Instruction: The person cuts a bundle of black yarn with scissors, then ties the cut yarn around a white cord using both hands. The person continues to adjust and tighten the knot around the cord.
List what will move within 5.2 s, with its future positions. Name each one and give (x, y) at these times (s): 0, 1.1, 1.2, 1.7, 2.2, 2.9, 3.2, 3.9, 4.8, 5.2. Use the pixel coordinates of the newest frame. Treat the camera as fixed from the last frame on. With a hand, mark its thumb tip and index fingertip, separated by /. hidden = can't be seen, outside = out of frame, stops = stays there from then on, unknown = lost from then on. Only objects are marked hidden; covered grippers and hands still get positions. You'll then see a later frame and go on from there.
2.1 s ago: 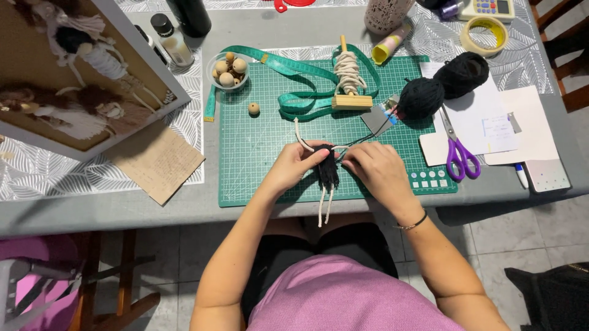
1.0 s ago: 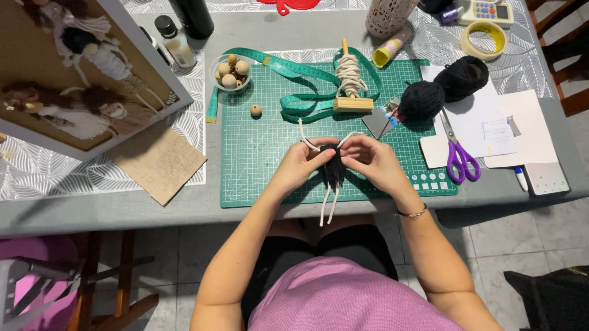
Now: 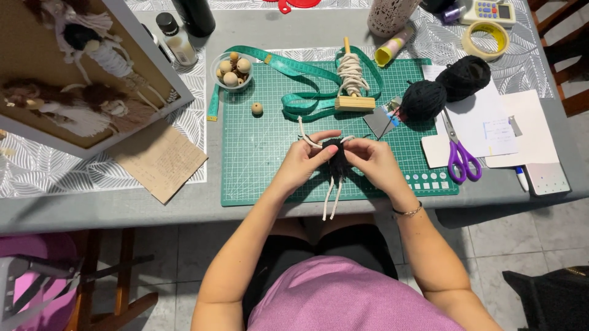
black yarn doll body with white cord limbs: (337, 160) (333, 159) (333, 159) (331, 160) (327, 166) (328, 167) stops
left hand: (335, 150)/(336, 134) (321, 157)/(326, 153) (321, 156)/(325, 152) (316, 156)/(319, 152) (316, 155)/(324, 152) (322, 153)/(330, 152) stops
right hand: (344, 154)/(342, 148) (334, 160)/(338, 149) (335, 159)/(338, 148) (347, 157)/(336, 149) (346, 156)/(330, 155) (341, 172)/(342, 168) (346, 170)/(342, 164) (343, 166)/(338, 160) stops

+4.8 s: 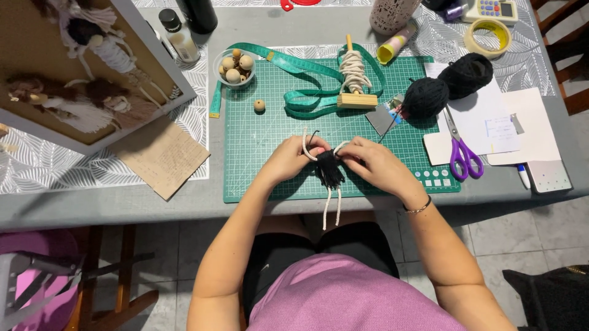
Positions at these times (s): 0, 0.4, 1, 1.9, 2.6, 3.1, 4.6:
left hand: (326, 150)/(332, 149) (325, 149)/(331, 149) (324, 150)/(330, 149) (324, 150)/(330, 149) (322, 152)/(330, 150) (323, 152)/(330, 151) (302, 156)/(297, 160)
right hand: (345, 160)/(338, 159) (346, 161)/(339, 156) (344, 158)/(338, 155) (345, 153)/(348, 151) (348, 142)/(349, 139) (346, 148)/(344, 144) (328, 175)/(335, 156)

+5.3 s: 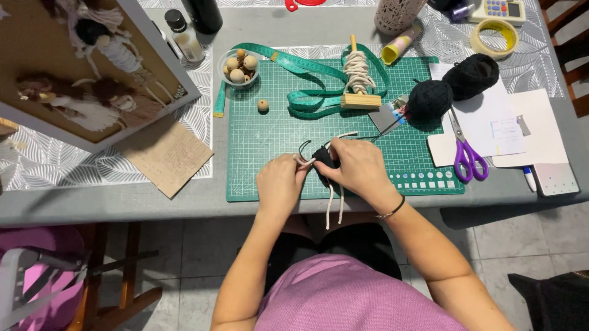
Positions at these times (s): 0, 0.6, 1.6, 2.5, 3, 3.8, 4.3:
left hand: (304, 166)/(298, 171) (313, 162)/(307, 166) (315, 161)/(311, 162) (323, 169)/(316, 166) (320, 167)/(314, 166) (324, 159)/(325, 156) (327, 158)/(326, 153)
right hand: (315, 165)/(338, 160) (319, 158)/(341, 159) (343, 159)/(343, 149) (343, 159)/(338, 157) (348, 157)/(340, 156) (348, 150)/(342, 147) (337, 157)/(336, 151)

